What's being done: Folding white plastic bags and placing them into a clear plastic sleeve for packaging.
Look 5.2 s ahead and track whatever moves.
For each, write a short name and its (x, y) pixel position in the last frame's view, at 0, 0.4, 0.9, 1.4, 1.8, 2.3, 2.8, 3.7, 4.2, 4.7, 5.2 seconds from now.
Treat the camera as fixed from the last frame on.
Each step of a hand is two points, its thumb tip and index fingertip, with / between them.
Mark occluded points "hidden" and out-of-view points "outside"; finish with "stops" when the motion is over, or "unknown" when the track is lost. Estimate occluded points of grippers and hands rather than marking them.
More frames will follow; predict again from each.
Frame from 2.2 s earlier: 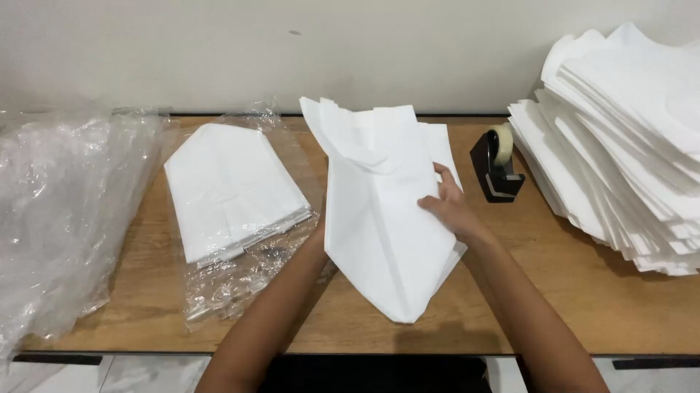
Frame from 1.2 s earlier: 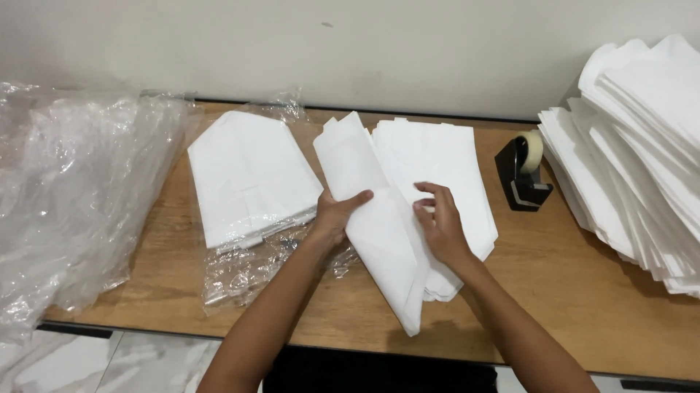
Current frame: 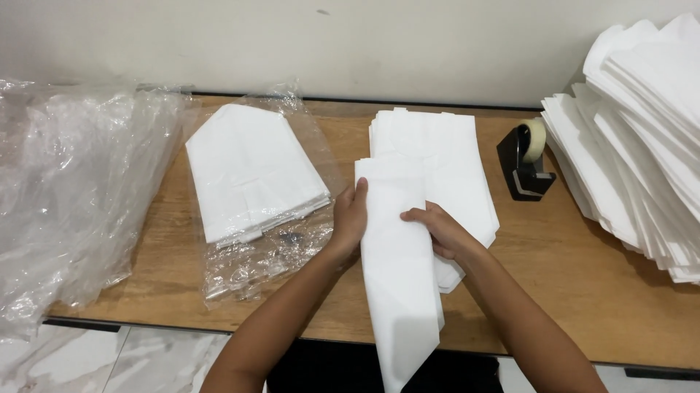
bunch of white bags: (399, 262) (414, 258) (410, 228) (381, 244) (399, 205) (374, 239) (398, 235) (406, 270) (397, 260) (392, 268) (403, 263)
left hand: (366, 178)/(371, 185) (421, 238)/(401, 231) (384, 259)/(357, 230) (384, 204)/(379, 176) (413, 283)/(404, 238) (435, 254)/(429, 212) (414, 292)/(346, 230) (399, 242)/(358, 196) (379, 242)/(344, 204) (324, 268)/(323, 235) (366, 280)/(354, 226)
right hand: (398, 213)/(396, 210) (413, 182)/(409, 189) (435, 171)/(426, 175) (398, 202)/(388, 198) (447, 178)/(422, 182) (423, 226)/(403, 224) (451, 227)/(435, 225) (429, 190)/(415, 198) (384, 220)/(375, 221) (376, 237)/(374, 235) (379, 240)/(380, 227)

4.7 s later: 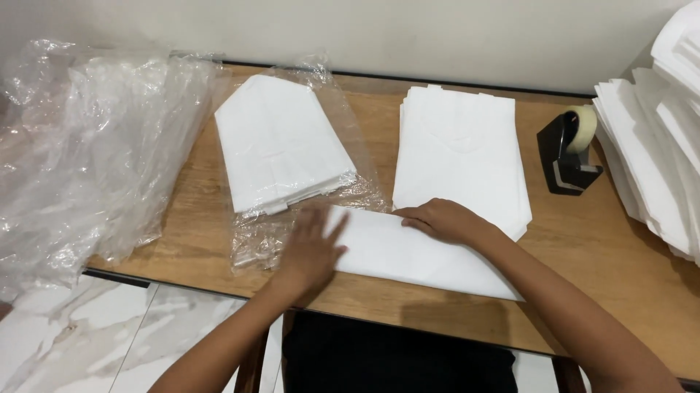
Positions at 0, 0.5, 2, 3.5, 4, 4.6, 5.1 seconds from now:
bunch of white bags: (416, 252) (428, 249) (425, 272) (425, 250) (422, 246) stops
left hand: (347, 247)/(348, 214) (389, 263)/(380, 206) (387, 281)/(378, 229) (377, 261)/(382, 223) (378, 258)/(378, 215) (379, 259)/(379, 216) (347, 227)/(356, 197)
right hand: (402, 220)/(400, 218) (405, 223)/(407, 209) (404, 279)/(424, 230) (426, 238)/(431, 208) (437, 249)/(446, 216) (410, 249)/(410, 220) (468, 234)/(497, 205)

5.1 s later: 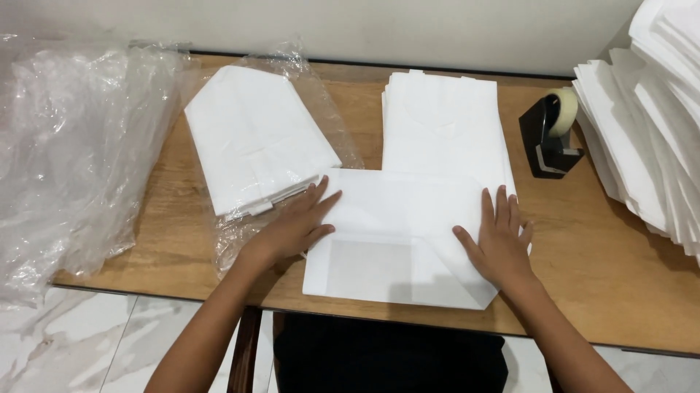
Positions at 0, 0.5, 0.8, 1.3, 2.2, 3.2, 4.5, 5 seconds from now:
left hand: (334, 224)/(342, 192) (329, 228)/(300, 159) (319, 232)/(327, 211) (328, 270)/(332, 271) (362, 268)/(363, 230) (362, 269)/(362, 230) (359, 217)/(360, 173) (361, 220)/(362, 183)
right hand: (457, 225)/(484, 194) (470, 239)/(487, 195) (487, 243)/(486, 225) (460, 282)/(447, 252) (407, 282)/(404, 242) (397, 279)/(382, 250) (454, 245)/(466, 167) (453, 243)/(466, 174)

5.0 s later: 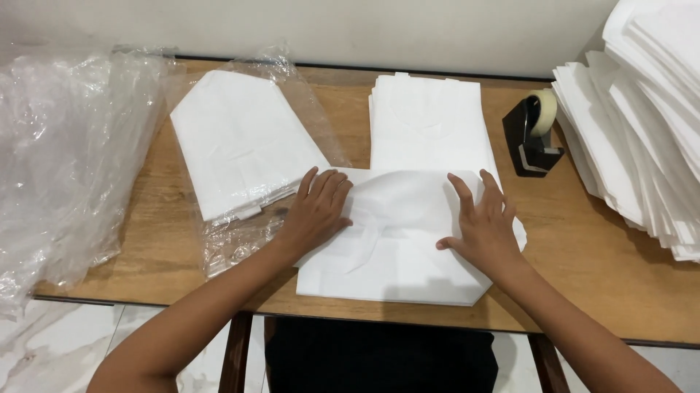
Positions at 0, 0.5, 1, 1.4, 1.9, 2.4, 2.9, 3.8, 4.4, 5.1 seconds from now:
bunch of white bags: (407, 235) (401, 238) (402, 258) (402, 245) (402, 240) (397, 238) (406, 233) (400, 235) (399, 237) (395, 245)
left hand: (349, 221)/(349, 184) (350, 219)/(349, 218) (358, 290)/(349, 251) (331, 235)/(329, 224) (327, 236)/(330, 207) (330, 243)/(320, 197) (328, 250)/(315, 191) (342, 255)/(313, 191) (342, 253)/(314, 192) (320, 226)/(305, 200)
right hand: (439, 242)/(450, 173) (455, 249)/(428, 214) (412, 272)/(407, 255) (406, 267)/(413, 215) (406, 269)/(406, 214) (406, 268)/(406, 214) (292, 271)/(291, 216) (368, 266)/(389, 202) (421, 249)/(438, 219) (469, 208)/(459, 198)

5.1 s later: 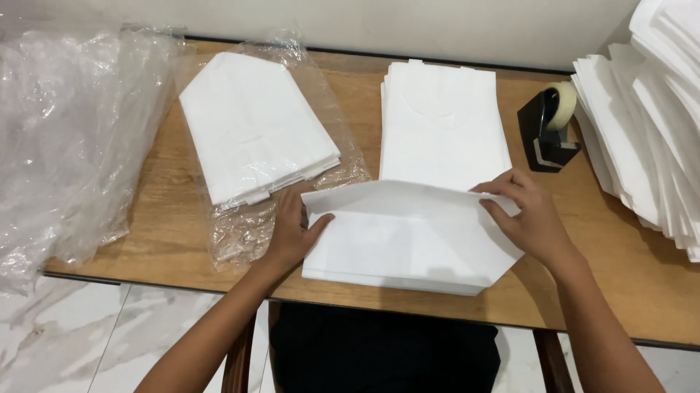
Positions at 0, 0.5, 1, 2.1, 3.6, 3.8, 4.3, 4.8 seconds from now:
bunch of white bags: (407, 237) (406, 254) (419, 255) (415, 257) (386, 143) (375, 174) (374, 204) (318, 233)
left hand: (331, 215)/(316, 188) (331, 271)/(327, 257) (356, 270)/(371, 233) (374, 297)/(376, 237) (375, 104)/(355, 99) (306, 108)/(313, 108) (333, 188)/(337, 179) (258, 174)/(299, 200)
right hand: (483, 202)/(474, 191) (446, 275)/(446, 246) (340, 302)/(353, 239) (394, 288)/(398, 235) (432, 151)/(431, 153) (428, 169)/(421, 172) (422, 200)/(410, 189) (390, 263)/(363, 255)

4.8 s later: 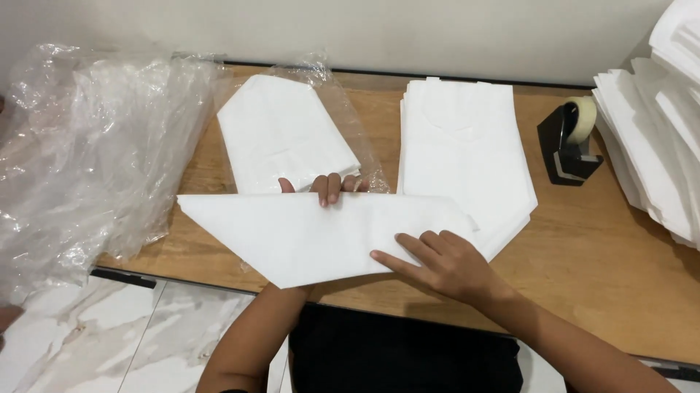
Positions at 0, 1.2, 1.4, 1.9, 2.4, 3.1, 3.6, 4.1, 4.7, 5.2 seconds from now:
bunch of white bags: (334, 235) (440, 227) (422, 257) (392, 310) (383, 299) (382, 297) (342, 281) (318, 237) (299, 222) (299, 207)
clear plastic sleeve with white bags: (291, 151) (282, 159) (278, 158) (280, 158) (279, 154) (274, 155) (281, 154) stops
left hand: (281, 180)/(317, 204) (315, 242)/(317, 214) (307, 240)/(311, 225) (310, 241)/(313, 222) (307, 241)/(313, 199) (282, 196)/(288, 202) (279, 171)/(286, 173) (309, 226)/(289, 186) (254, 248)/(267, 203) (263, 242)/(281, 218)
right hand: (400, 264)/(375, 256) (424, 206)/(446, 199) (419, 249)/(397, 225) (347, 292)/(349, 289) (337, 279)/(343, 274) (337, 262)/(344, 264) (295, 221)/(296, 198) (293, 165)/(295, 172) (324, 205)/(335, 152) (332, 214)/(338, 169)

